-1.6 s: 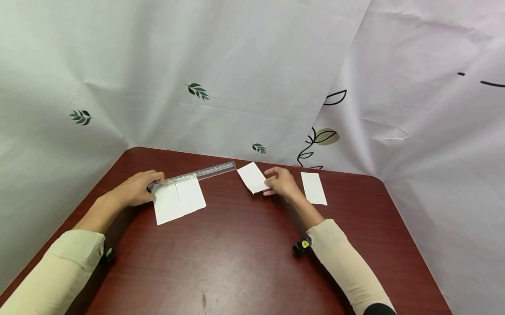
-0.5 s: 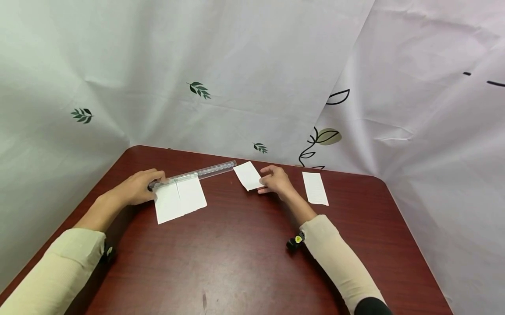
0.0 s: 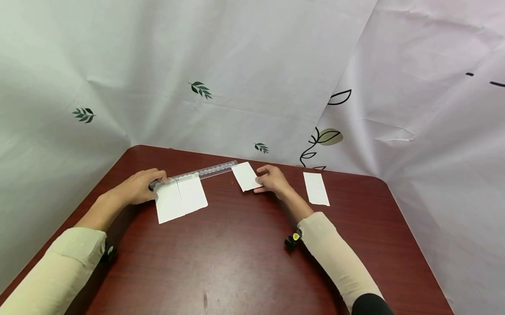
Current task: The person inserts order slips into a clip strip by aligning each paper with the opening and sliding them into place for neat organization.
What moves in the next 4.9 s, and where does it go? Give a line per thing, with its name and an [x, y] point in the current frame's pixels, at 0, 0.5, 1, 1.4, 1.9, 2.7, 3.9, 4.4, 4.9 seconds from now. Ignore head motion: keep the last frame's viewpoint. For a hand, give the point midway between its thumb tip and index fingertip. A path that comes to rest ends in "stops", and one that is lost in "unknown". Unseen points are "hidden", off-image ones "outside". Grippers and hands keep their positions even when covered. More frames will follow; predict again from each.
white paper order slip: [246, 177] [245, 176] [243, 177] [241, 176] [240, 178] [238, 179] [234, 179] stops
right hand: [253, 177] [248, 176] [243, 173] [240, 171] [239, 171] [239, 175] [235, 175] stops

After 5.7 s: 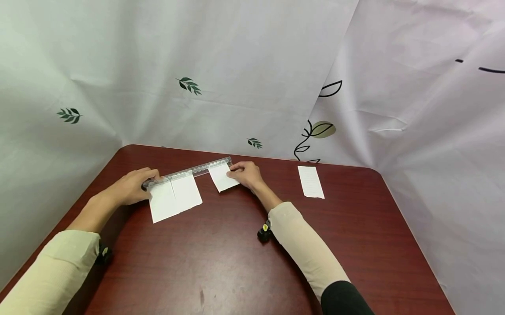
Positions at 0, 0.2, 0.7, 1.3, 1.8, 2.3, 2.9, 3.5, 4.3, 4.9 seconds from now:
white paper order slip: [223, 176] [222, 176] [221, 177] [215, 182] [213, 182] [212, 183] [209, 184] stops
right hand: [224, 173] [223, 173] [222, 173] [216, 174] [214, 175] [213, 176] [210, 176] stops

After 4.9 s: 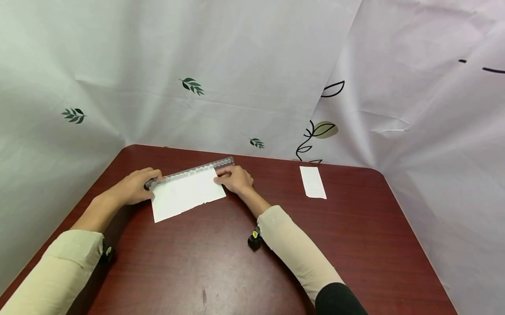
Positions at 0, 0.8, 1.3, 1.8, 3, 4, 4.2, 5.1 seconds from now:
right hand: [210, 176] [210, 176] [220, 174] [226, 173] [242, 171] [248, 173] stops

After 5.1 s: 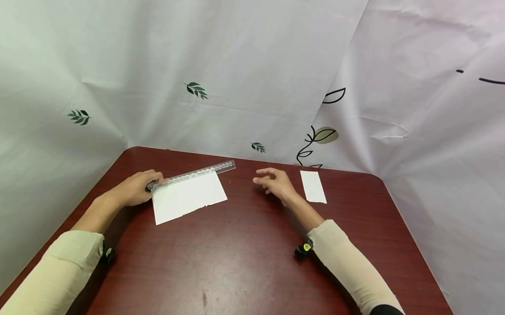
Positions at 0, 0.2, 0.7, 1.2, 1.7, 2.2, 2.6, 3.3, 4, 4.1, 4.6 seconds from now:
right hand: [252, 177] [253, 177] [255, 177] [256, 178] [257, 178] [258, 179] [260, 180] [265, 181] [269, 181] stops

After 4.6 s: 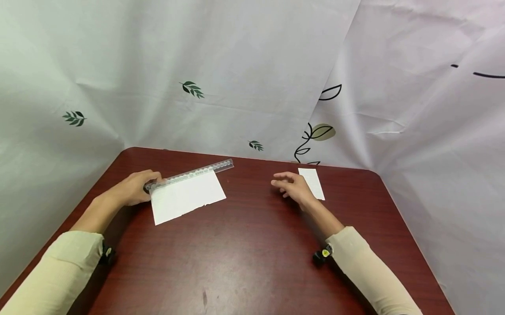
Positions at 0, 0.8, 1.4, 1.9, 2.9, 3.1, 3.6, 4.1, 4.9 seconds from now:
right hand: [270, 180] [274, 180] [279, 179] [284, 178] [291, 177] [292, 176] [295, 176] [297, 177] [300, 178]

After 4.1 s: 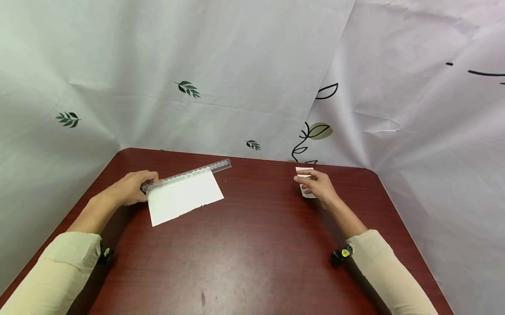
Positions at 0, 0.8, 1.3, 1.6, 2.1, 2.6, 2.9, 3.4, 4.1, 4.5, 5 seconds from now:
right hand: [294, 176] [298, 177] [300, 177] [301, 177] [303, 177] [304, 176] [304, 176] [307, 177] [312, 179] stops

